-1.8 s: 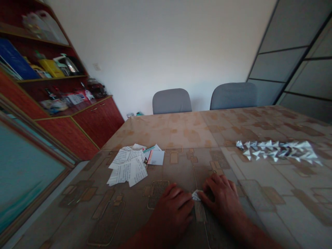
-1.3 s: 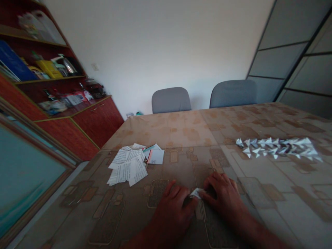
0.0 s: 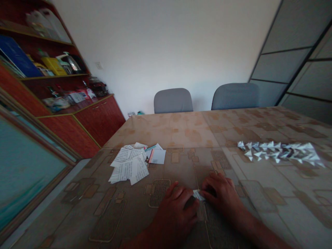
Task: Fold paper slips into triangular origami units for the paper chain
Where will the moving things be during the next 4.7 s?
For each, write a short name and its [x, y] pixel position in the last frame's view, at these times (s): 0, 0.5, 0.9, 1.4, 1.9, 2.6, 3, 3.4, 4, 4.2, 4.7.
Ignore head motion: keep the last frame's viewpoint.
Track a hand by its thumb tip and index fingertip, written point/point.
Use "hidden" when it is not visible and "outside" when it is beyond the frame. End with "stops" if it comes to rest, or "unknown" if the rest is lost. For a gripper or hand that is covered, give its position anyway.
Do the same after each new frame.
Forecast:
small folded printed paper slip: [198, 195] [198, 187] [198, 191] [195, 191] stops
left hand: [198, 216]/[201, 204] [193, 205]/[195, 187] [192, 193]/[195, 195] [197, 205]/[197, 201] [199, 215]/[199, 206] [203, 226]/[203, 206] [203, 223]/[202, 205] [203, 224]/[204, 202] [202, 223]/[203, 205] [202, 224]/[204, 204] [178, 208]/[190, 205]
right hand: [203, 191]/[205, 193] [202, 186]/[204, 191] [201, 190]/[203, 196] [199, 189]/[196, 192] [197, 186]/[197, 190] [192, 180]/[194, 183] [193, 180]/[196, 186] [194, 181]/[195, 183] [196, 178]/[199, 182] [199, 186]/[199, 187] [198, 195]/[201, 199]

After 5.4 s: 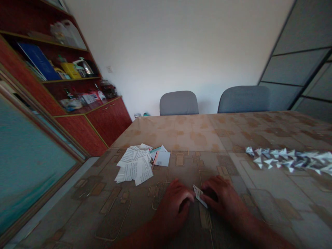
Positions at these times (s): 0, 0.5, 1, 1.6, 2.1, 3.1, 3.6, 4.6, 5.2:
small folded printed paper slip: [200, 196] [198, 192] [198, 189] [202, 201] [200, 210] [200, 209] [198, 209] stops
left hand: [186, 204]/[194, 206] [194, 196]/[193, 191] [193, 190]/[193, 195] [194, 195]/[196, 199] [195, 198]/[192, 196] [197, 221]/[200, 217] [189, 221]/[194, 225] [197, 213]/[196, 209] [195, 204]/[192, 208]
right hand: [204, 196]/[204, 195] [201, 193]/[203, 196] [205, 192]/[207, 201] [204, 190]/[203, 194] [204, 200]/[205, 204] [200, 194]/[202, 196] [203, 204]/[205, 204] [207, 206]/[201, 205] [205, 206]/[199, 208]

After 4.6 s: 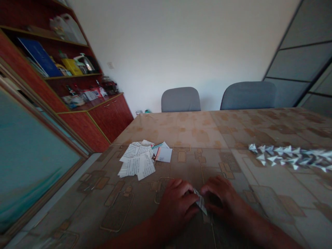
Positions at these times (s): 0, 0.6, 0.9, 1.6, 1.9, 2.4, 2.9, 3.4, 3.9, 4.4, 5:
small folded printed paper slip: [200, 202] [200, 201] [200, 202] [198, 199] [198, 199] [198, 199] [197, 199] [196, 198] [198, 190] [201, 190] [201, 197]
left hand: [199, 208]/[198, 203] [197, 198]/[194, 202] [196, 198]/[194, 200] [194, 204]/[196, 199] [193, 205]/[195, 200] [193, 203]/[194, 202] [192, 200]/[194, 201] [190, 193]/[190, 193] [197, 192]/[197, 192] [200, 188]/[199, 187] [197, 207]/[201, 205]
right hand: [209, 201]/[203, 200] [207, 201]/[201, 202] [200, 196]/[201, 201] [200, 193]/[201, 197] [200, 192]/[201, 194] [203, 194]/[201, 193] [201, 194]/[202, 196] [199, 194]/[200, 195] [203, 192]/[203, 197] [205, 195]/[206, 199] [204, 200]/[206, 204]

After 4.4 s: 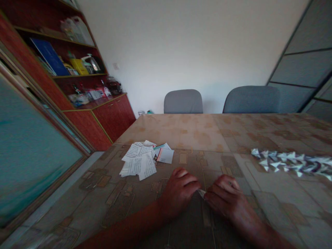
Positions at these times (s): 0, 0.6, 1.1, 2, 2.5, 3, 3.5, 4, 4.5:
small folded printed paper slip: [202, 193] [202, 201] [201, 200] [201, 199] [200, 200] [202, 187] [207, 188] [208, 192] [210, 199]
left hand: [202, 191]/[201, 190] [198, 211]/[202, 208] [197, 211]/[201, 210] [199, 212]/[204, 207] [193, 203]/[199, 203] [202, 191]/[201, 197] [203, 190]/[203, 194] [203, 197]/[203, 202] [209, 198]/[209, 204]
right hand: [206, 198]/[207, 202] [205, 204]/[207, 207] [202, 198]/[206, 200] [203, 197]/[208, 197] [205, 199]/[207, 201] [206, 188]/[211, 194] [208, 191]/[213, 201] [213, 196]/[216, 206] [213, 201]/[218, 211]

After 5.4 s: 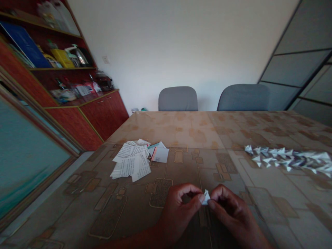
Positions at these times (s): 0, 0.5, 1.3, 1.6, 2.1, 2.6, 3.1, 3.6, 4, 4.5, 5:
small folded printed paper slip: [206, 198] [210, 203] [207, 206] [206, 206] [208, 207] [208, 208] [207, 210] [207, 209] [205, 206] [208, 197] [205, 202]
left hand: [204, 196]/[205, 203] [208, 201]/[207, 197] [204, 200]/[206, 202] [200, 200]/[205, 205] [205, 199]/[206, 203] [209, 203]/[205, 203] [210, 207]/[206, 207] [210, 205]/[206, 204] [207, 203]/[203, 205] [210, 208]/[202, 202] [205, 197]/[207, 200]
right hand: [207, 200]/[213, 209] [214, 203]/[211, 210] [211, 206]/[208, 213] [209, 206]/[208, 212] [209, 205]/[210, 213] [210, 208]/[209, 215] [209, 210]/[207, 215] [207, 207]/[208, 214] [207, 209]/[209, 214] [208, 198]/[210, 205] [206, 204]/[208, 211]

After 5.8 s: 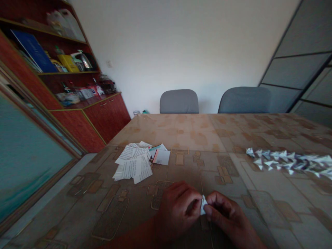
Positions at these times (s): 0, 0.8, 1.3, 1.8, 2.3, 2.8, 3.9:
small folded printed paper slip: [203, 205] [208, 198] [206, 206] [205, 206] [208, 197] [205, 196] [203, 196]
left hand: [199, 199]/[202, 205] [205, 203]/[203, 200] [206, 201]/[206, 201] [207, 201]/[205, 204] [209, 207]/[201, 202] [203, 204]/[199, 205] [207, 202]/[204, 202]
right hand: [205, 206]/[209, 216] [209, 203]/[211, 210] [207, 207]/[209, 216] [206, 209]/[208, 218] [208, 201]/[209, 207] [210, 203]/[210, 205] [209, 203]/[208, 210]

